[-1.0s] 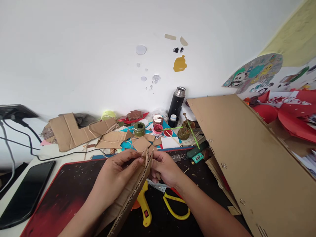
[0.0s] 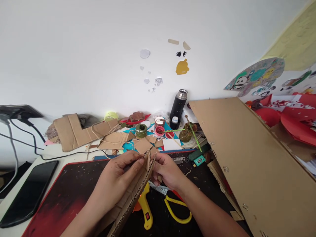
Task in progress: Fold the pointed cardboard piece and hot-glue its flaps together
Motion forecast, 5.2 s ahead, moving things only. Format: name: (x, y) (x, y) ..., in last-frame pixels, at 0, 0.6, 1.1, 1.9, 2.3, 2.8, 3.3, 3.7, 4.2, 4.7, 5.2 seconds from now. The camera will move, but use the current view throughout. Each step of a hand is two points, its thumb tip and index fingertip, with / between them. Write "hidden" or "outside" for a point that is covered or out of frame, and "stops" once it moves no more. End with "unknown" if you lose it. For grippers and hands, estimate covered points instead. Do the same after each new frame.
pointed folded cardboard piece: (132, 194) (132, 194) (134, 196) (144, 197) (146, 196) (149, 196) (149, 195) (146, 181) (147, 180) (147, 179) (143, 183)
left hand: (145, 158)/(146, 168) (144, 159)/(147, 167) (143, 158)/(147, 165) (144, 159)/(150, 157) (146, 159)/(150, 155) (146, 159)/(144, 154) (145, 157)/(142, 152) (138, 149)/(135, 145) (140, 149)/(138, 146) (140, 150)/(140, 146) (134, 156)/(141, 148)
right hand: (149, 162)/(148, 167) (149, 161)/(148, 167) (149, 160)/(147, 165) (149, 157)/(149, 162) (150, 157)/(150, 161) (149, 158)/(150, 163) (150, 153)/(143, 159) (158, 147)/(148, 155) (150, 154)/(145, 158) (150, 153)/(145, 158) (147, 159)/(142, 164)

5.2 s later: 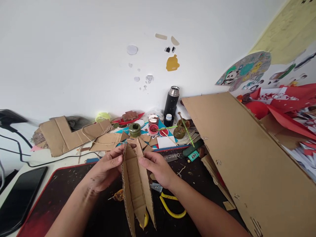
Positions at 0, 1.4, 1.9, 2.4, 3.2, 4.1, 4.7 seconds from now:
pointed folded cardboard piece: (136, 183) (136, 176) (140, 174) (142, 174) (143, 178) (144, 178) (146, 178)
left hand: (125, 156)/(133, 148) (130, 148)/(127, 151) (125, 144)/(129, 137) (135, 151)/(137, 146) (141, 152)/(142, 150) (144, 154)/(145, 149) (144, 154)/(143, 150)
right hand: (138, 158)/(135, 164) (131, 167)/(134, 163) (142, 157)/(144, 163) (145, 152)/(145, 158) (143, 154)/(146, 160) (144, 153)/(148, 160) (144, 154)/(144, 158)

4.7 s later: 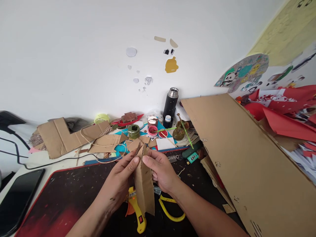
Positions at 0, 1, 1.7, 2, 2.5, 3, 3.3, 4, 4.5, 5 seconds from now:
left hand: (142, 156)/(142, 152) (142, 157)/(144, 151) (143, 158)/(144, 153) (144, 157)/(146, 152) (142, 153)/(139, 146) (142, 153)/(140, 152) (143, 153)/(142, 153) (142, 153)/(140, 152) (145, 154)/(142, 152) (138, 151)/(139, 149)
right hand: (143, 156)/(142, 161) (143, 157)/(143, 160) (143, 157)/(143, 160) (143, 156)/(143, 160) (142, 154)/(142, 156) (141, 153)/(142, 156) (141, 153)/(142, 156) (141, 154)/(141, 157) (141, 153)/(141, 158) (152, 144)/(149, 154)

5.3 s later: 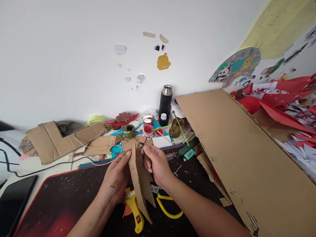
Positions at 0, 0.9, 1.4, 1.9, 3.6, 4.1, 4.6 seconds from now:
pointed folded cardboard piece: (140, 178) (139, 176) (139, 180) (142, 183) (118, 199) (114, 198) (115, 196)
right hand: (143, 145)/(143, 154) (142, 145)/(143, 151) (137, 148)/(141, 154) (140, 149)/(145, 154) (133, 158)/(138, 157) (135, 154)/(139, 156) (136, 153)/(140, 155)

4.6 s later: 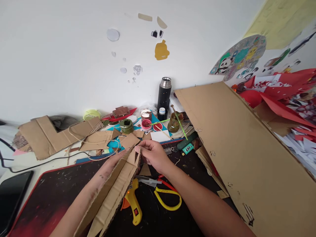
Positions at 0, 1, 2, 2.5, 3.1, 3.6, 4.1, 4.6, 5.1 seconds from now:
pointed folded cardboard piece: (112, 191) (109, 188) (115, 187) (118, 187) stops
left hand: (131, 146)/(136, 156) (129, 155)/(125, 152) stops

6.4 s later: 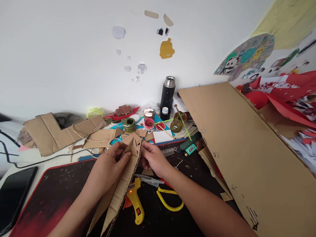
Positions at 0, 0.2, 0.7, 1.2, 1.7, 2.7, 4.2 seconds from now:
pointed folded cardboard piece: (119, 185) (119, 181) (119, 182) (117, 182) (117, 190) (104, 184) (34, 212)
yellow hot glue gun: (134, 194) (134, 194) (134, 194) (134, 194) (134, 194) (134, 194) (115, 209)
left hand: (131, 151)/(128, 151) (129, 148)/(125, 147) (124, 142)/(124, 142) (124, 144)/(125, 141) (133, 151)/(131, 151) (125, 150)/(122, 152) (50, 153)/(65, 150)
right hand: (135, 145)/(138, 153) (139, 141)/(139, 151) (135, 145)/(136, 152) (138, 143)/(138, 150) (136, 145)/(139, 148) (138, 144)/(139, 148) (120, 209)/(133, 202)

